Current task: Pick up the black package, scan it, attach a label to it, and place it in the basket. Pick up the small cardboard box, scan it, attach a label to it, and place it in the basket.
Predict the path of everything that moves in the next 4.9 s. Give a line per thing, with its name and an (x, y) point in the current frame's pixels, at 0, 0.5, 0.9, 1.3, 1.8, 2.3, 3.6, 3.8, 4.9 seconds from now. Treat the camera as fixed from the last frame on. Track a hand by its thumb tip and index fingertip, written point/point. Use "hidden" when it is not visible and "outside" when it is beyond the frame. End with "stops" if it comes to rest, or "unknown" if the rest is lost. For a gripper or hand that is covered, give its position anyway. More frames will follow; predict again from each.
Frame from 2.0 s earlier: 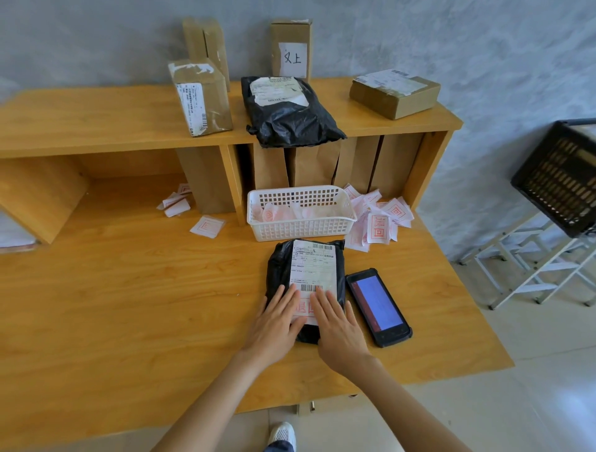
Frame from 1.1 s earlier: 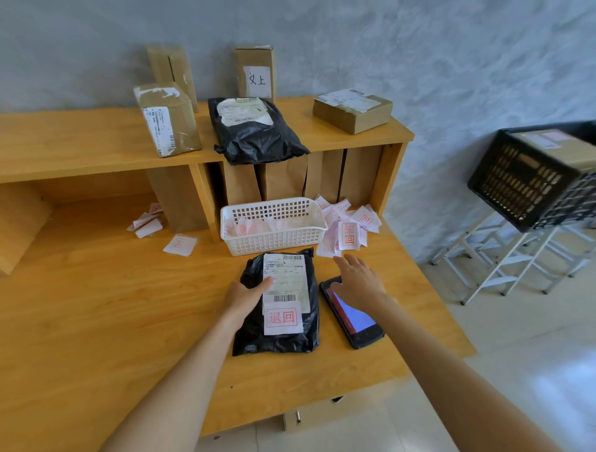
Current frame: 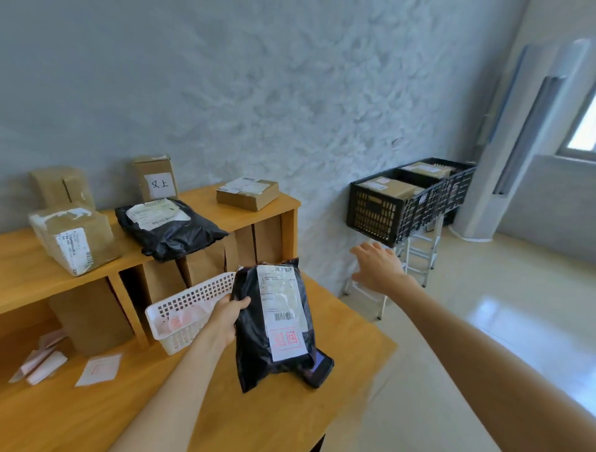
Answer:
black plastic mailer package: (274, 322) (404, 271) (481, 223) (480, 218) (462, 184) (438, 174) (409, 176) (411, 174) (418, 160)
left hand: (251, 299)/(249, 291) (381, 249)/(383, 247) (455, 204)/(456, 203) (461, 203)/(460, 204) (448, 174)/(447, 177) (422, 171)/(415, 174) (392, 184)/(388, 187) (392, 182)/(383, 183) (392, 172)/(382, 169)
right hand: (354, 269)/(352, 252) (475, 255)/(478, 236) (551, 218)/(559, 197) (540, 215)/(546, 197) (503, 176)/(506, 166) (469, 161)/(466, 153) (411, 164)/(405, 160) (411, 164)/(404, 161) (391, 160)/(382, 155)

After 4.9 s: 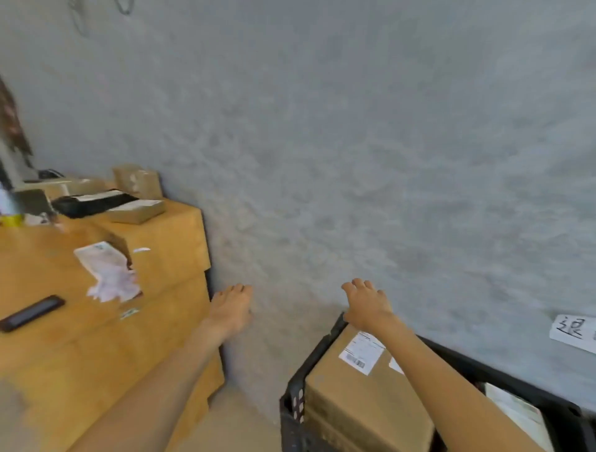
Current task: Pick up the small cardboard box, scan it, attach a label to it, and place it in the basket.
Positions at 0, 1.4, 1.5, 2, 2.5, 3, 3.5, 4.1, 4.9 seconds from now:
small cardboard box with shipping label: hidden (81, 189) (81, 189) (81, 189) (81, 189) (81, 189) (77, 188) (26, 201) (45, 268)
left hand: (249, 306)/(249, 287) outside outside outside (35, 191)/(43, 183) (68, 173)/(84, 182) (65, 178)/(77, 184) (10, 191)/(27, 196) (22, 270)/(45, 253)
right hand: (348, 307)/(345, 284) outside outside outside (67, 186)/(78, 177) (73, 191)/(85, 180) (65, 189)/(76, 178) (33, 204)/(46, 195) (29, 268)/(47, 261)

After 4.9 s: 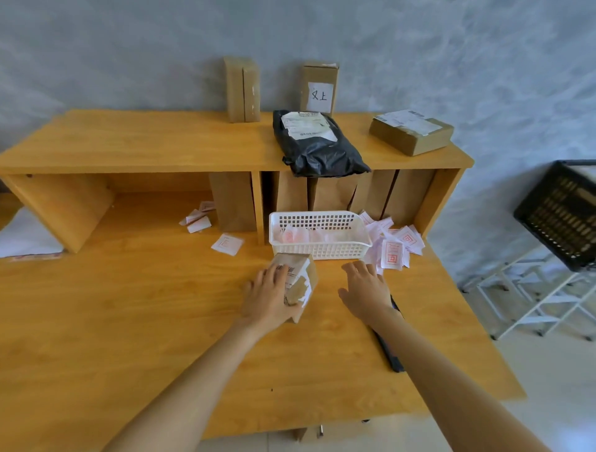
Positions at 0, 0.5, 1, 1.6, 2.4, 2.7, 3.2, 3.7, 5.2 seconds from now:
small cardboard box with shipping label: (295, 282) (296, 284) (299, 292) (309, 291) (305, 273) (308, 274) (307, 273) (305, 278) (340, 298)
black handheld scanner: (391, 343) (391, 343) (391, 343) (391, 343) (374, 322) (372, 321) (370, 322) (380, 327) (387, 328)
left hand: (302, 301)/(285, 262) (291, 326)/(297, 280) (293, 290)/(284, 294) (300, 276)/(285, 271) (305, 258)/(291, 241) (309, 258)/(296, 239) (308, 259)/(295, 239) (304, 260)/(292, 244) (349, 258)/(337, 272)
right hand: (342, 283)/(344, 261) (339, 285)/(341, 263) (341, 280)/(340, 258) (359, 287)/(372, 267) (347, 318)/(361, 299) (343, 321)/(363, 304) (342, 321)/(364, 306) (350, 325)/(374, 308) (400, 248)/(410, 244)

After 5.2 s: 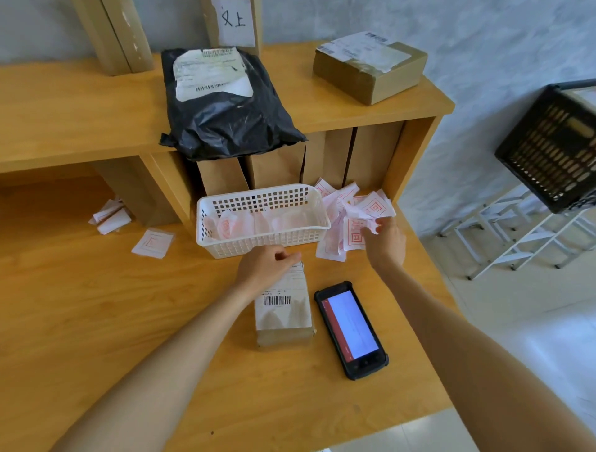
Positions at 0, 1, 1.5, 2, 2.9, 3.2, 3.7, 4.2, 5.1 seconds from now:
white label with red stamp: (356, 233) (357, 240) (370, 239) (371, 235) (367, 236) (344, 245) (309, 249) (316, 234) (303, 236)
translucent label backing paper: hidden hidden hidden hidden hidden hidden hidden (282, 223) (246, 221)
left hand: (300, 250)/(288, 270) (300, 245)/(291, 252) (352, 209)/(345, 220) (349, 209)/(346, 209) (353, 216)/(353, 221) (331, 226)/(333, 227) (298, 232)/(296, 229) (264, 219)/(262, 219) (227, 208)/(237, 210)
right hand: (365, 226)/(377, 218) (367, 232)/(368, 229) (377, 230)/(376, 229) (378, 231)/(376, 232) (359, 225)/(356, 216) (336, 230)/(339, 217) (305, 236)/(300, 225) (305, 236)/(302, 230) (311, 228)/(299, 216)

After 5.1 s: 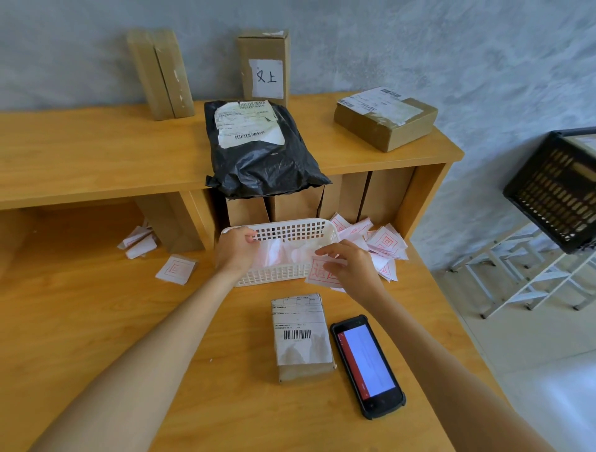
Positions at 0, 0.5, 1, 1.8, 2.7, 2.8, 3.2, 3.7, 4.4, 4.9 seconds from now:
white label with red stamp: (325, 270) (313, 292) (298, 343) (303, 366) (304, 367) (305, 366) (305, 364) (308, 353) (302, 358) (303, 358)
left hand: (251, 240)/(260, 241) (295, 286)/(294, 287) (279, 329)/(279, 333) (285, 342)/(280, 356) (307, 376)/(282, 363) (308, 384)/(280, 362) (288, 387)/(282, 363) (308, 371)/(301, 332) (287, 359)/(282, 324) (295, 321)/(296, 330)
right hand: (330, 262)/(318, 250) (313, 278)/(311, 258) (322, 341)/(330, 357) (325, 362)/(333, 374) (310, 373)/(333, 370) (310, 376)/(331, 370) (330, 369)/(341, 370) (337, 391)/(318, 337) (349, 346)/(349, 302) (376, 319)/(370, 289)

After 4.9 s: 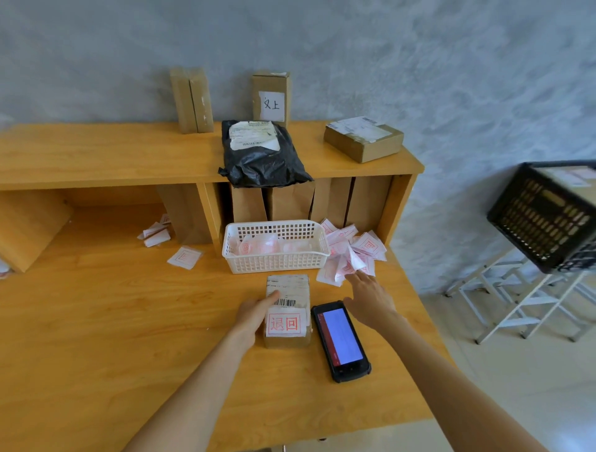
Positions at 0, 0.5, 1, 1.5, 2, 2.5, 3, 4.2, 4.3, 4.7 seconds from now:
small cardboard box with shipping label: (288, 309) (291, 274) (474, 269) outside outside outside outside outside outside outside
white label with red stamp: (285, 323) (286, 286) (469, 273) outside outside outside outside outside outside outside
left hand: (280, 292)/(281, 301) (285, 253)/(284, 253) (481, 236)/(469, 255) outside outside outside outside outside outside outside
right hand: (349, 296)/(346, 273) (390, 263)/(390, 236) outside outside outside outside outside outside outside outside

